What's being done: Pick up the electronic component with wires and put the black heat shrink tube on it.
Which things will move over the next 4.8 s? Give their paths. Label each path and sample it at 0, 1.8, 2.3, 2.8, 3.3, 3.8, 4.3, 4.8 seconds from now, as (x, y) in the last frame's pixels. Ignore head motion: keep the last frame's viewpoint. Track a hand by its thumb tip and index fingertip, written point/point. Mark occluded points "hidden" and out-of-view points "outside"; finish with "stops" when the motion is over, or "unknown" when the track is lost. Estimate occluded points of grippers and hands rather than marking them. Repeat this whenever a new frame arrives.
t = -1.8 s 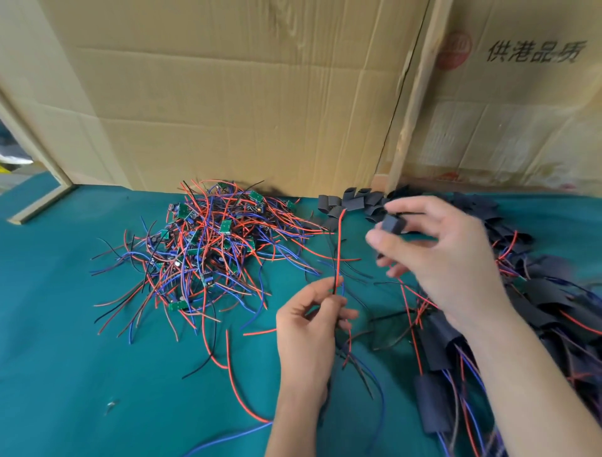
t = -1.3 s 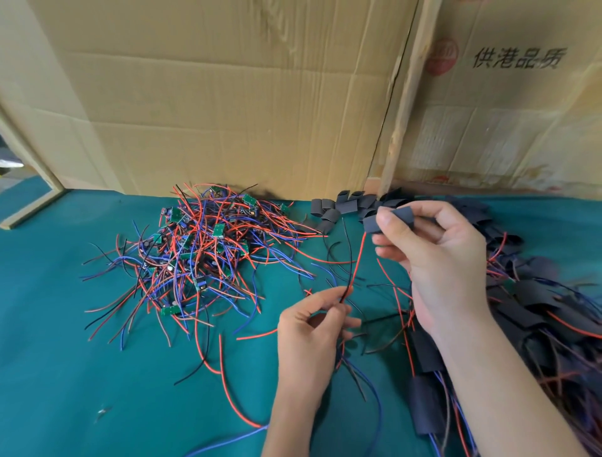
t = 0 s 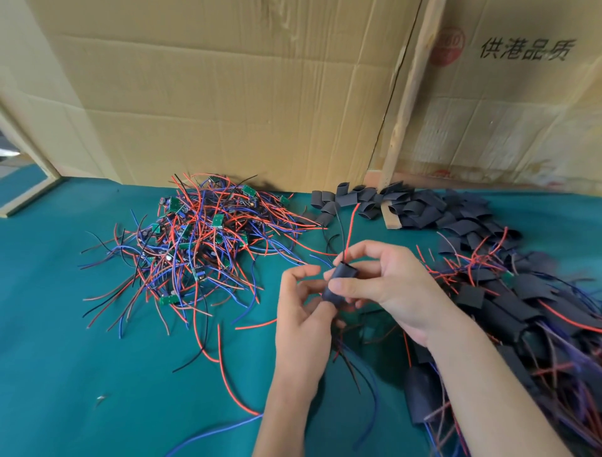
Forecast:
small circuit board with wires: (334, 306) (519, 270) hidden hidden hidden (495, 288) stops
black heat shrink tube: (340, 284) (519, 270) hidden hidden hidden (494, 285) stops
small circuit board with wires: hidden hidden hidden (225, 228) (327, 271) (336, 294) (331, 294) (312, 294)
black heat shrink tube: hidden hidden hidden hidden hidden (459, 236) (434, 214) (325, 289)
left hand: (329, 308)/(323, 275) (350, 288)/(351, 295) (315, 295)/(317, 282) (312, 299)/(315, 287) (304, 268)/(329, 267) (334, 287)/(345, 286) (333, 287)/(342, 290) (318, 280)/(332, 290)
right hand: (331, 287)/(340, 267) (481, 256)/(476, 246) (223, 253)/(202, 239) (225, 226)/(228, 221) (338, 266)/(327, 263) (454, 238)/(455, 234) (424, 215)/(420, 213) (337, 295)/(323, 290)

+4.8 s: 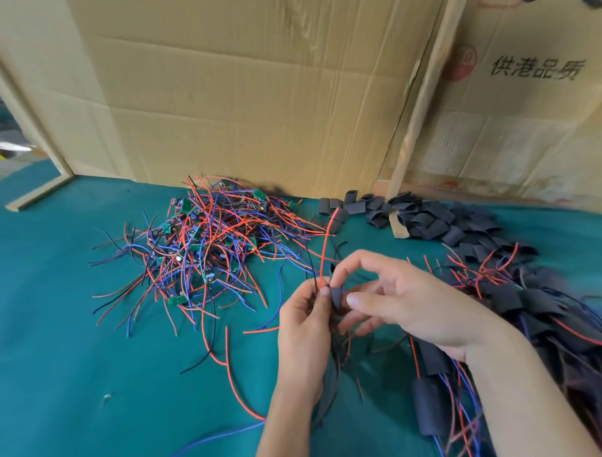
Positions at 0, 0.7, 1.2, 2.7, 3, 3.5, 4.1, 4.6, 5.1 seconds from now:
small circuit board with wires: (322, 300) (335, 301) (345, 303) (339, 318) (336, 318) (341, 319) (338, 322) (335, 320) (343, 307)
black heat shrink tube: (337, 296) (356, 262) (403, 215) (392, 231) (392, 232) (382, 233) (371, 249) (371, 250) (353, 272)
left hand: (327, 286)/(341, 297) (330, 285)/(348, 307) (346, 290)/(365, 275) (352, 304)/(374, 292) (350, 304)/(371, 291) (357, 303)/(368, 266) (350, 313)/(375, 281) (345, 315)/(370, 284) (348, 295)/(336, 282)
right hand: (348, 302)/(336, 297) (347, 274)/(345, 256) (402, 217)/(398, 215) (391, 234)/(384, 222) (392, 232)/(383, 228) (381, 235)/(373, 229) (363, 252)/(363, 244) (365, 255)/(364, 244) (348, 273)/(345, 272)

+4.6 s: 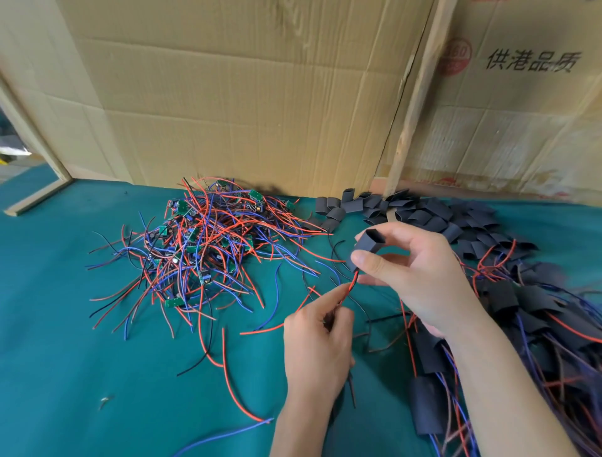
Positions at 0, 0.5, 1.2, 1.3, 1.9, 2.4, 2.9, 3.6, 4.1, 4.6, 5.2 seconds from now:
small circuit board with wires: (330, 319) (339, 307) (350, 290) (348, 288) (340, 277) (340, 290) (341, 284) (519, 270) (529, 320) stops
black heat shrink tube: (365, 249) (348, 271) (370, 253) (358, 260) (362, 252) (352, 273) (346, 276) (517, 267) (529, 320) stops
small circuit board with wires: hidden hidden hidden hidden hidden hidden hidden hidden hidden (279, 248) (307, 277)
left hand: (340, 314)/(365, 283) (344, 295)/(332, 282) (349, 301)/(353, 282) (349, 297)/(348, 283) (333, 288)/(338, 291) (333, 286)/(339, 296) (343, 292)/(337, 283) (344, 294)/(344, 299) (341, 309)/(349, 312) (323, 301)/(332, 296) (321, 293)/(320, 282)
right hand: (359, 254)/(359, 242) (344, 272)/(340, 271) (365, 252)/(365, 252) (353, 261)/(350, 263) (367, 256)/(350, 250) (348, 282)/(338, 266) (347, 284)/(334, 267) (486, 291)/(481, 255) (291, 270)/(278, 261) (322, 254)/(322, 253) (359, 307)/(342, 287)

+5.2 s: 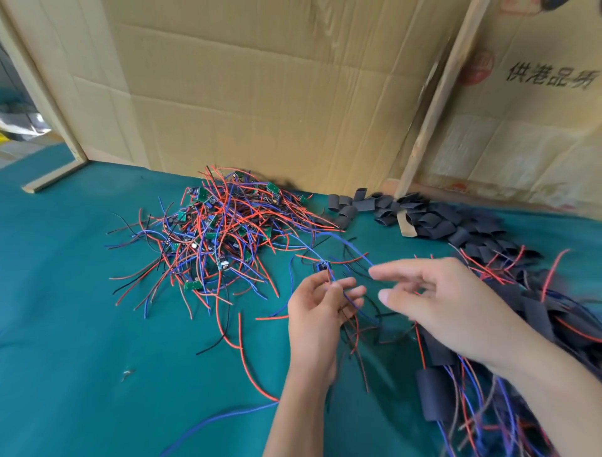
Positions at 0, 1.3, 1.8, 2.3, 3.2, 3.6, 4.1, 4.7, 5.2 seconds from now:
small circuit board with wires: (324, 269) (363, 292) (359, 297) (362, 320) (352, 307) (338, 306) (344, 306) (361, 318) (368, 312)
black heat shrink tube: hidden hidden (448, 239) (418, 217) (368, 280) (402, 261) (426, 256) (381, 269) (376, 281)
left hand: (337, 285)/(336, 275) (353, 294)/(369, 269) (354, 284)/(376, 289) (359, 308)/(368, 262) (350, 292)/(356, 277) (338, 284)/(341, 272) (346, 285)/(351, 272) (367, 294)/(378, 282) (365, 294)/(376, 287)
right hand: (378, 298)/(362, 279) (448, 256)/(435, 248) (450, 253)/(443, 240) (412, 232)/(411, 208) (360, 299)/(360, 273) (405, 254)/(409, 248) (436, 248)/(434, 248) (391, 259)/(388, 249) (383, 275)/(375, 259)

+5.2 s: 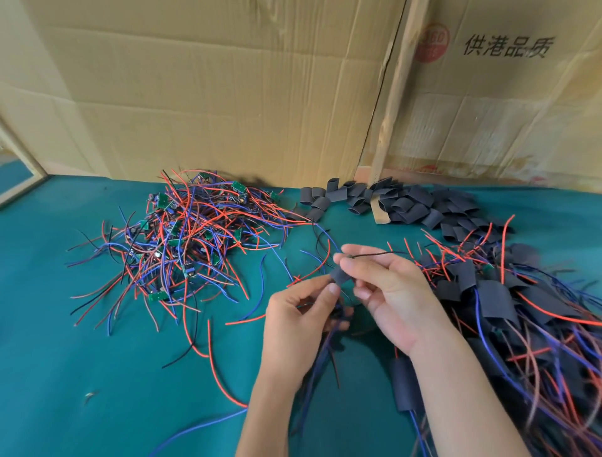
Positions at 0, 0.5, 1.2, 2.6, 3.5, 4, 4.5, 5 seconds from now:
small circuit board with wires: (337, 306) (338, 285) (338, 284) hidden hidden hidden hidden (507, 278)
black heat shrink tube: (341, 274) (350, 272) (343, 277) hidden hidden hidden hidden (507, 278)
small circuit board with wires: hidden hidden hidden (264, 244) (321, 290) (316, 304) (314, 312) (309, 315)
black heat shrink tube: hidden hidden hidden hidden hidden hidden (318, 285) (320, 258)
left hand: (333, 288)/(343, 280) (334, 290)/(327, 278) (333, 291)/(333, 286) (306, 294)/(317, 291) (313, 277)/(291, 271) (312, 280)/(320, 269) (314, 274)/(331, 273) (311, 279)/(321, 280)
right hand: (345, 268)/(341, 251) (353, 263)/(347, 250) (347, 266)/(340, 256) (274, 248)/(272, 258) (382, 323)/(360, 321) (406, 235)/(391, 221) (322, 297)/(301, 292) (309, 273)/(307, 231)

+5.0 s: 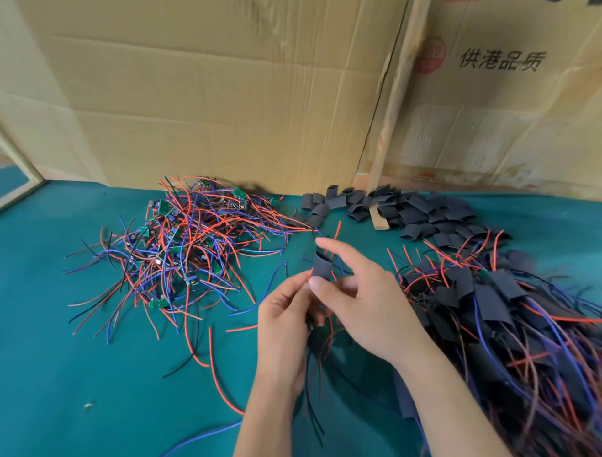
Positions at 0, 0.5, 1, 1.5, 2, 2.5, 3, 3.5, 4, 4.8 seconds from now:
small circuit board with wires: (311, 322) (315, 325) (316, 328) (318, 335) (321, 331) (347, 294) (334, 290) (335, 289) (340, 296) (312, 290)
black heat shrink tube: (323, 265) (330, 279) (393, 243) (377, 252) (330, 302) (364, 269) (356, 271) (357, 272) (356, 275) (376, 289)
left hand: (313, 286)/(323, 287) (318, 291)/(329, 292) (317, 295)/(333, 288) (326, 300)/(343, 293) (311, 316)/(322, 269) (342, 305)/(339, 294) (337, 301)/(332, 290) (346, 304)/(337, 286) (343, 308)/(334, 294) (317, 304)/(327, 283)
right hand: (312, 280)/(310, 239) (319, 290)/(327, 268) (387, 240)/(398, 234) (382, 251)/(381, 239) (324, 306)/(328, 289) (360, 267)/(370, 253) (355, 272)/(358, 255) (363, 274)/(359, 252) (361, 273)/(353, 253) (364, 276)/(359, 266)

